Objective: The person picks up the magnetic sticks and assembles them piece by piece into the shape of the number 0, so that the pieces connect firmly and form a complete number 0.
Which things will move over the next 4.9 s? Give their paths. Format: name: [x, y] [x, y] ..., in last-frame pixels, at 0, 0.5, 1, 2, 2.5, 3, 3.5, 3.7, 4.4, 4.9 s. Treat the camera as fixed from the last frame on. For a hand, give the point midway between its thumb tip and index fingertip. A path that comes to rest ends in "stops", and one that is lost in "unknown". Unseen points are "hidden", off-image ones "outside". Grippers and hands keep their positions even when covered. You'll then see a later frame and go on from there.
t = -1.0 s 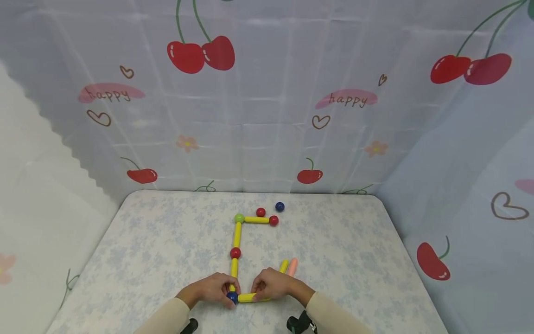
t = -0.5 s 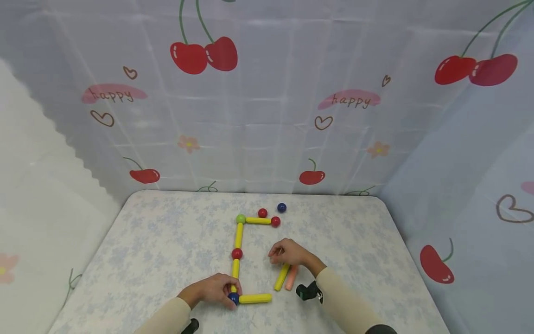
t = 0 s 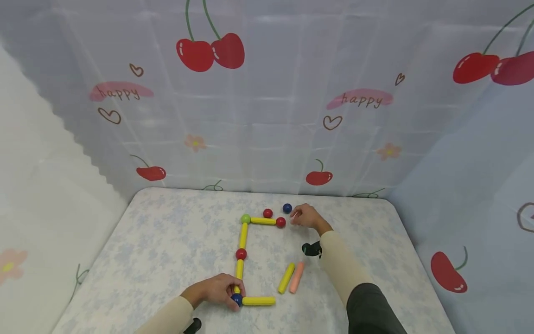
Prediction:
blue magnetic ball: [287, 209] [287, 207] [291, 210] [289, 258] [282, 284] [280, 298] stops
right hand: [293, 221] [288, 208] [291, 212] [289, 260] [280, 287] [280, 301] [280, 300] [280, 301] [281, 296] [288, 276]

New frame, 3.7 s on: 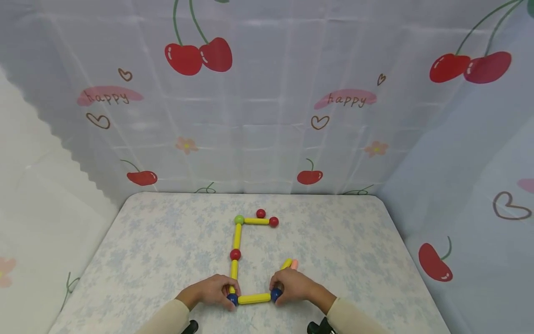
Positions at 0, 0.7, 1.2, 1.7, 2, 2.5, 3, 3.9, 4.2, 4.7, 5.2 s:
yellow magnetic stick: [286, 264] [286, 264] [281, 272] [280, 272] [276, 271] [276, 264] [274, 267] [274, 274] stops
right hand: [275, 298] [275, 293] [282, 273] [283, 276] [278, 274] [270, 258] [272, 259] [272, 266] [273, 266] [275, 255] [269, 221]

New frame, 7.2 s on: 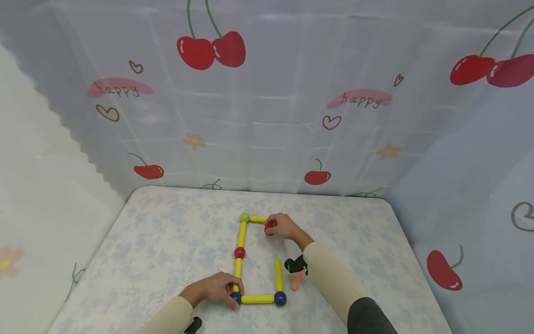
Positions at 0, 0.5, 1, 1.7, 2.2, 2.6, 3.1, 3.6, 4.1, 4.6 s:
red magnetic ball: [270, 226] [276, 243] [279, 252] stops
right hand: [267, 228] [274, 244] [277, 253] [276, 251] [276, 254] [276, 254] [276, 254] [285, 252] [297, 274] [299, 279]

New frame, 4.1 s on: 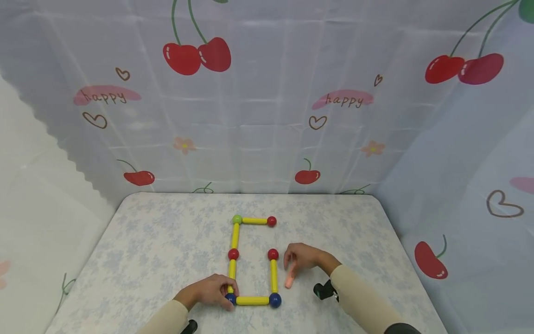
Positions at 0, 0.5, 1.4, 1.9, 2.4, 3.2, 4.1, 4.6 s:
pink magnetic stick: [292, 274] [291, 274] [289, 247] [281, 238] [275, 235] stops
right hand: [290, 272] [293, 277] [286, 241] [279, 231] [275, 229] stops

